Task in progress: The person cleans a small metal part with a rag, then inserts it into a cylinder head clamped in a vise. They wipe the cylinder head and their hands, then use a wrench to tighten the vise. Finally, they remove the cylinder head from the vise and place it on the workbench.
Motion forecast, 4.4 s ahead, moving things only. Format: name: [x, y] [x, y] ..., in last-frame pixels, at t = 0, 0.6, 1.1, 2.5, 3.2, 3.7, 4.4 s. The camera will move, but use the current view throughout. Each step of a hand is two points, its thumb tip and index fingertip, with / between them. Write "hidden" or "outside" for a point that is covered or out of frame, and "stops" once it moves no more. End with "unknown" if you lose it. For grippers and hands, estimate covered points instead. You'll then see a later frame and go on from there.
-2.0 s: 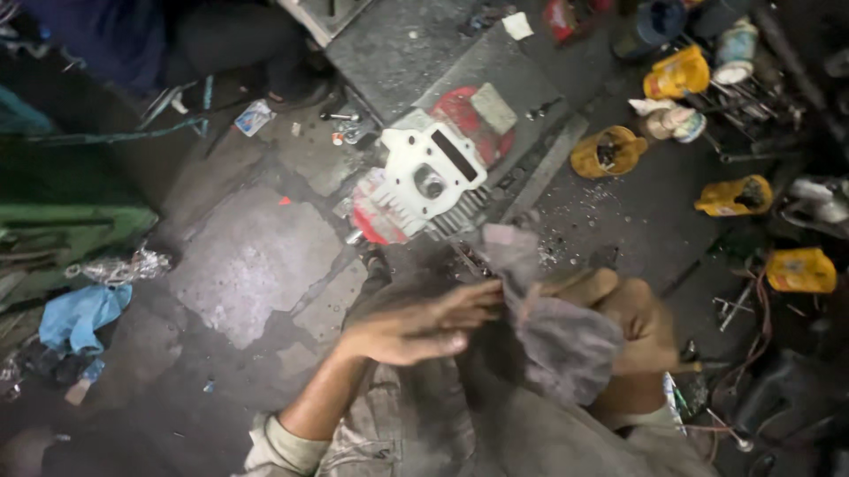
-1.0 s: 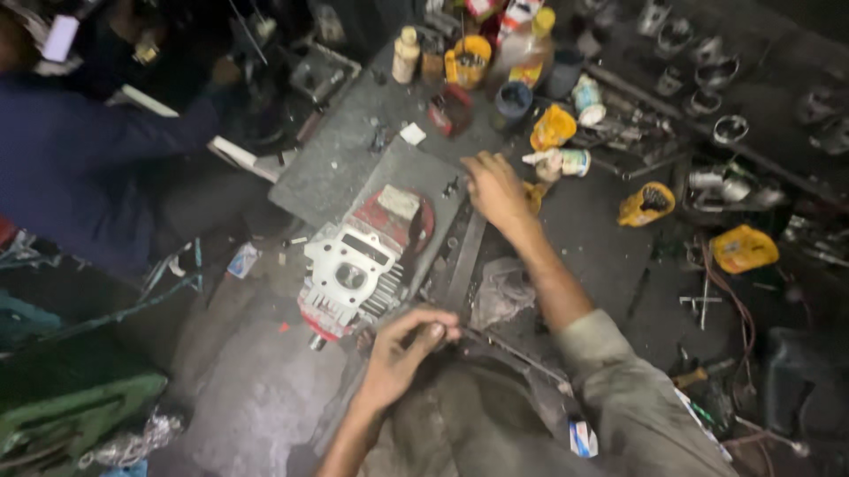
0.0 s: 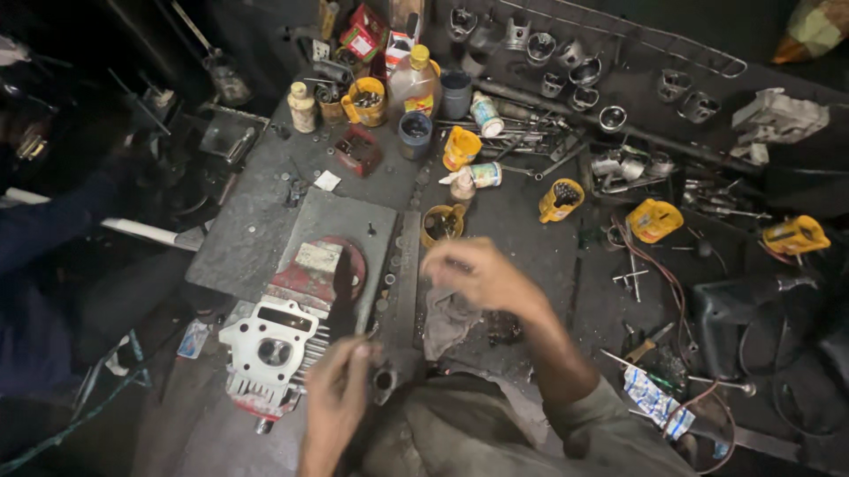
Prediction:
small metal engine valve: hidden hidden hidden [370, 301] [345, 299] [362, 307] [366, 307]
left hand: [363, 348]/[370, 343] [284, 350]/[286, 343] [294, 347]/[290, 337] [357, 321]/[362, 326] [343, 319]/[337, 328] [361, 319]/[338, 330] [375, 312]/[340, 323]
right hand: [425, 273]/[424, 266] [477, 97]/[473, 87] [470, 102]/[464, 91] [462, 285]/[376, 268] [404, 351]/[356, 276] [382, 336]/[359, 273] [395, 326]/[381, 273]

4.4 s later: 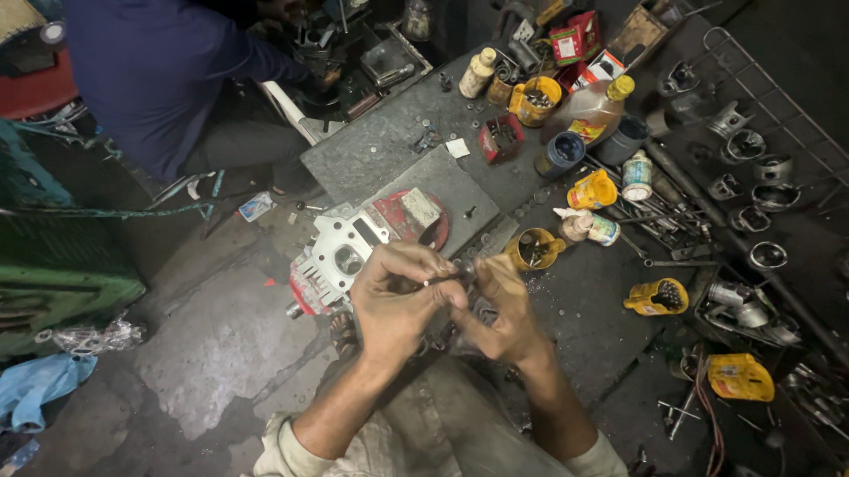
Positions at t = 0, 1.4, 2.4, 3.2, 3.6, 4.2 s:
small metal engine valve: [448, 276] [464, 286] hidden [356, 258] hidden hidden
left hand: [455, 285]/[422, 275] [465, 292]/[435, 283] [358, 376]/[367, 362] [296, 300]/[281, 297] [300, 289]/[285, 284] [328, 314]/[326, 265]
right hand: [453, 307]/[484, 256] [492, 361]/[483, 254] [392, 283]/[408, 269] [364, 260]/[361, 243] [381, 278]/[346, 250] [435, 286]/[448, 261]

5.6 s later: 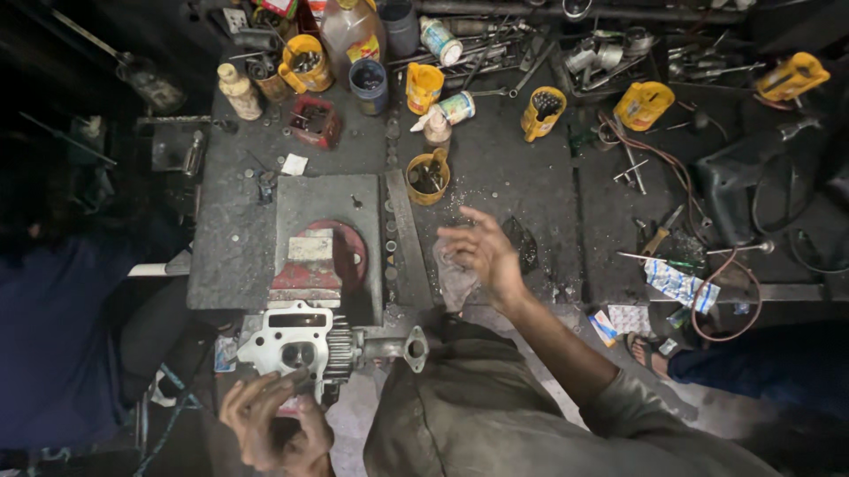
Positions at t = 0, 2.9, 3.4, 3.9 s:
right hand: [476, 232]/[460, 212] [437, 261]/[440, 250] [433, 264]/[435, 245] [441, 266]/[438, 242]

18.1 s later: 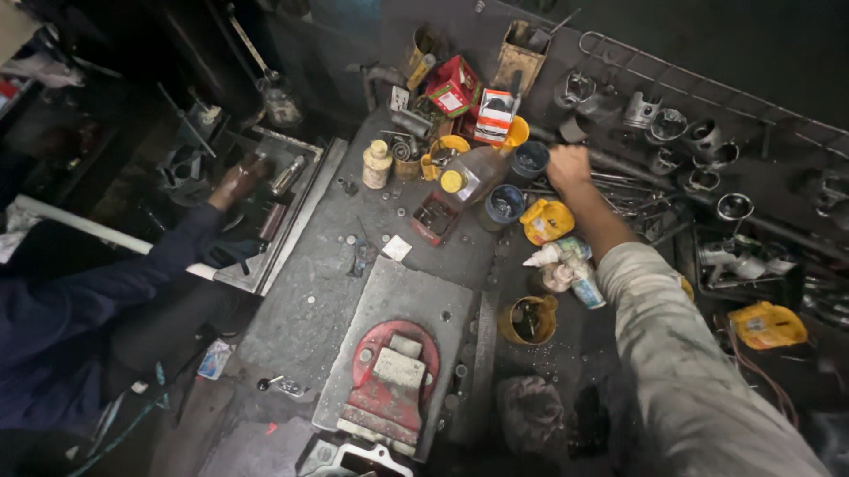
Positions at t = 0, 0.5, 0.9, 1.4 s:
long thin metal tool: hidden hidden [621, 211] [461, 444]
right hand: [541, 148]/[544, 152] [547, 162]/[553, 149] [619, 249]/[614, 249] outside/[447, 467]

